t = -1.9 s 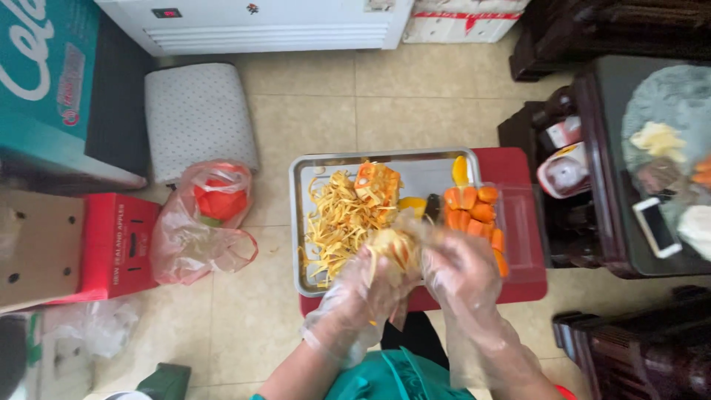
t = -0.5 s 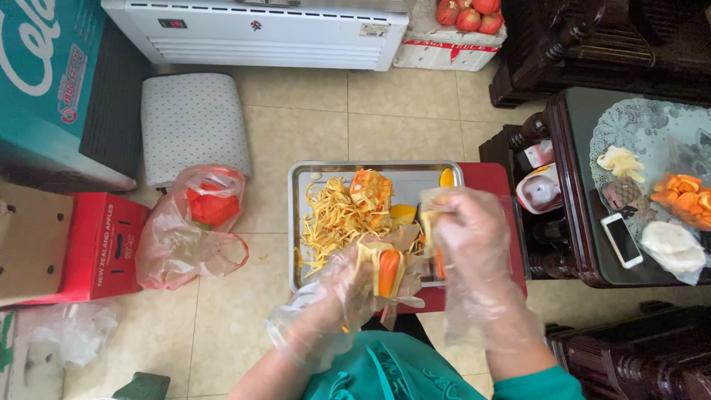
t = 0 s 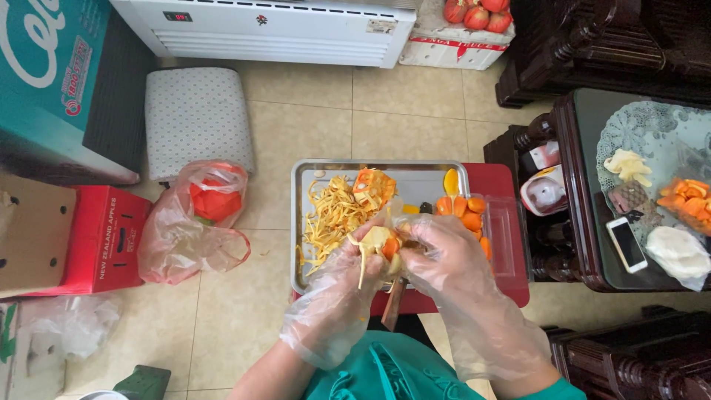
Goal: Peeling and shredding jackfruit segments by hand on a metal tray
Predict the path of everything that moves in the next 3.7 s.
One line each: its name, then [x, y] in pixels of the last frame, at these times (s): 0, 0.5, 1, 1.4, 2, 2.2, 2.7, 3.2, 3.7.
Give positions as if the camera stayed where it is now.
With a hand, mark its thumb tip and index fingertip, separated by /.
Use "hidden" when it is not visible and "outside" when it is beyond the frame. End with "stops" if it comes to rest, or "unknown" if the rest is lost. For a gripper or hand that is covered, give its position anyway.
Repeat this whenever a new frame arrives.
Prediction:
plump orange jackfruit pod: [384, 246] [368, 241] [363, 222] [384, 224] [388, 233] [390, 228] [392, 213] [394, 219] [398, 223]
left hand: [379, 256]/[387, 218] [367, 222]/[386, 218] [351, 222]/[360, 204] [385, 240]/[384, 214] [368, 226]/[366, 212] [370, 220]/[378, 204] [383, 225]/[375, 206] [381, 224]/[366, 205] [392, 220]/[370, 201]
right hand: [409, 254]/[401, 230] [424, 240]/[419, 224] [402, 221]/[399, 211] [388, 223]/[390, 193] [390, 226]/[385, 197] [400, 219]/[390, 193] [387, 223]/[391, 188] [392, 226]/[384, 195] [399, 226]/[392, 189]

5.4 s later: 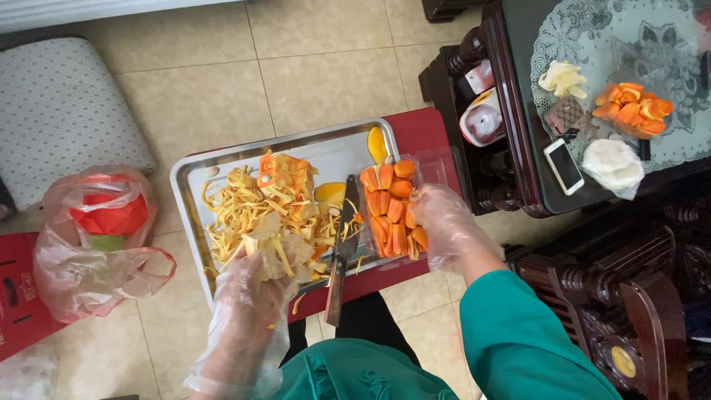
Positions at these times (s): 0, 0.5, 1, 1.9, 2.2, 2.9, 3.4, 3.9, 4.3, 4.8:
jackfruit segment with pale fibers: [270, 244] [302, 242] [283, 263] [256, 291] [262, 285] [274, 278] [280, 270] [257, 280] [227, 280] [258, 262]
left hand: [266, 257]/[265, 233] [316, 266]/[312, 234] [294, 300]/[292, 255] [231, 365]/[257, 326] [257, 336]/[271, 313] [277, 330]/[292, 286] [271, 310]/[283, 277] [255, 285]/[260, 244] [233, 290]/[219, 241] [266, 283]/[241, 234]
right hand: [412, 205]/[417, 209] [401, 192]/[394, 176] [298, 264]/[289, 232] [295, 268]/[283, 244] [296, 268]/[286, 241] [302, 270]/[296, 246] [311, 271]/[302, 241] [324, 269]/[315, 228] [293, 257]/[278, 223] [293, 250]/[288, 226]

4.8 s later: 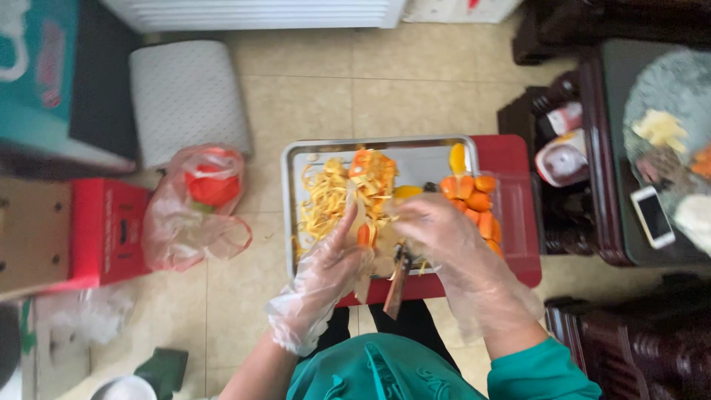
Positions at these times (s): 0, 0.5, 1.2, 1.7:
jackfruit segment with pale fibers: [364, 236] [502, 219] [476, 216] hidden
left hand: [366, 256]/[356, 208] [398, 261]/[375, 206] [389, 257]/[361, 225] [303, 228]/[338, 233]
right hand: [395, 232]/[393, 211] [504, 233]/[496, 225] [497, 214]/[492, 206] [436, 191]/[433, 189]

